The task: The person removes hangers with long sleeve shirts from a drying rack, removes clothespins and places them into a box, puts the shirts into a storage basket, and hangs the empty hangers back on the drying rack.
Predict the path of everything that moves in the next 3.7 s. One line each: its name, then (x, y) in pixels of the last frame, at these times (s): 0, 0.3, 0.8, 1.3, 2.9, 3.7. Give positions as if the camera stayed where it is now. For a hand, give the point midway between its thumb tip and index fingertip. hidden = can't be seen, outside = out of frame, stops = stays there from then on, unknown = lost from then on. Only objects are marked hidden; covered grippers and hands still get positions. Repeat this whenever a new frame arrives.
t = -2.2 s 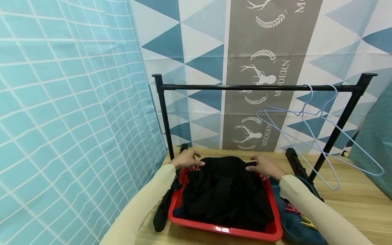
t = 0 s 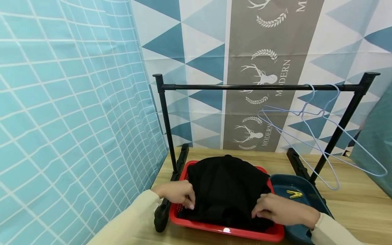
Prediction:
left hand: (189, 209) (192, 173) (191, 165) (202, 166) (192, 209) (198, 201)
right hand: (253, 219) (251, 183) (247, 170) (248, 169) (246, 227) (247, 228)

